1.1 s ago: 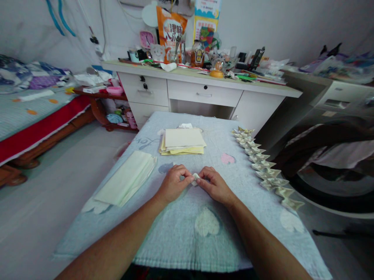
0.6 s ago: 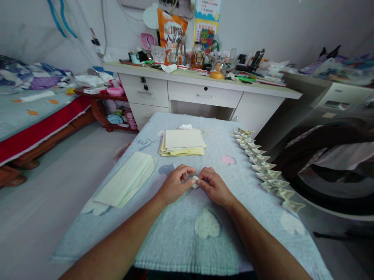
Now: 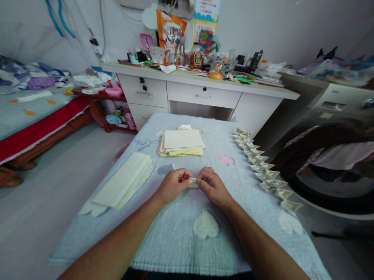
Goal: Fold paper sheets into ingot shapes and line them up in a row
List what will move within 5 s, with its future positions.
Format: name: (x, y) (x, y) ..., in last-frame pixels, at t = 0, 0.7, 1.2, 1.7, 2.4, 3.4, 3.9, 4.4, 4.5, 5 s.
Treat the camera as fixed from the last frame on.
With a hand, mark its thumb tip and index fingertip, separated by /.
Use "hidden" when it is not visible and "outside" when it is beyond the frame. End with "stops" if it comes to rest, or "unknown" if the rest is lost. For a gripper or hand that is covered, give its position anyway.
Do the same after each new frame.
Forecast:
small pale yellow folded paper ingot: (193, 183) (196, 176) (195, 178) (196, 182) (193, 187) (192, 188) (193, 188) stops
left hand: (194, 181)/(192, 181) (194, 178)/(191, 178) (192, 179)/(192, 179) (189, 183)/(193, 183) (188, 185)/(191, 188) (190, 188)/(191, 191) (191, 186)/(191, 189) stops
right hand: (197, 180)/(199, 185) (192, 180)/(196, 183) (193, 181)/(195, 181) (199, 182)/(196, 182) (197, 188)/(195, 187) (193, 189)/(193, 191) (197, 186)/(196, 188) stops

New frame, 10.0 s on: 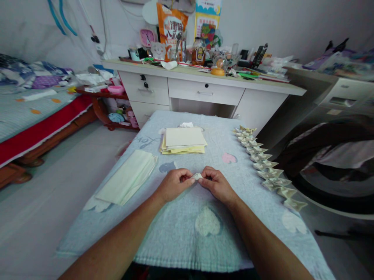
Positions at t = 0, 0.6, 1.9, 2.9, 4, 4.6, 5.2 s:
left hand: (195, 180)/(194, 182) (197, 183)/(195, 181) (193, 177)/(191, 180) (195, 178)/(192, 182) (193, 183)/(195, 180) (193, 180)/(194, 182) (189, 172)/(190, 175)
right hand: (198, 178)/(202, 184) (195, 180)/(199, 185) (191, 182)/(196, 184) (194, 178)/(200, 185) (197, 178)/(196, 174) (198, 179)/(196, 181) (206, 180)/(203, 178)

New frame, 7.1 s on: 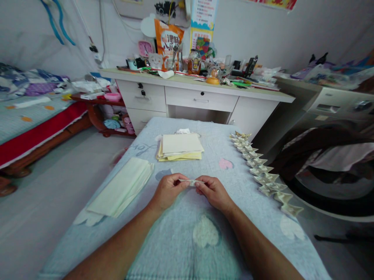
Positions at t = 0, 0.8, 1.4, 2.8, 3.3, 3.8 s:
left hand: (190, 183)/(189, 184) (189, 181)/(191, 182) (187, 178)/(186, 185) (194, 191)/(198, 185) (196, 189)/(196, 181) (196, 189)/(195, 181)
right hand: (195, 183)/(194, 189) (194, 185)/(193, 187) (195, 183)/(194, 186) (198, 183)/(201, 181) stops

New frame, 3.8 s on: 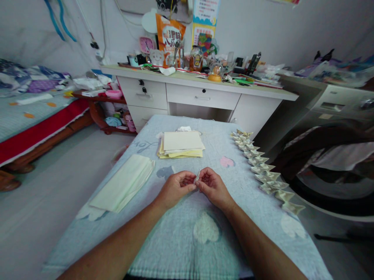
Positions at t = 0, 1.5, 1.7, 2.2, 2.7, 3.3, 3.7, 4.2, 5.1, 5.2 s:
left hand: (196, 186)/(196, 178) (195, 187)/(196, 178) (193, 188)/(197, 179) (192, 179)/(196, 177) (195, 182)/(195, 177) (190, 179)/(193, 176) (191, 181)/(195, 176) (191, 178)/(192, 167) (192, 177)/(190, 172) (191, 176)/(189, 171)

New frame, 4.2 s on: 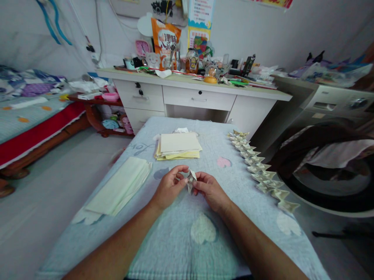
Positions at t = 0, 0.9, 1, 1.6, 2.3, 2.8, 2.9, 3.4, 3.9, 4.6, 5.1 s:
small pale yellow folded paper ingot: (191, 180) (190, 178) (190, 177) (192, 176) (203, 171) (211, 162) (216, 156) (237, 136) (234, 136) (231, 135) (226, 138)
left hand: (188, 179)/(189, 169) (189, 178)/(187, 173) (188, 177)/(185, 172) (185, 173)/(186, 174) (184, 177)/(186, 176) (185, 180)/(187, 178) (186, 180)/(188, 179) (187, 183)/(190, 184) stops
right hand: (192, 184)/(192, 182) (195, 186)/(198, 177) (196, 184)/(200, 176) (203, 178)/(200, 177) (217, 171)/(210, 168) (219, 162)/(215, 164) (225, 156)/(221, 158) (243, 138)/(240, 138) (239, 137)/(237, 139) (235, 137)/(232, 137) (227, 138)/(227, 140)

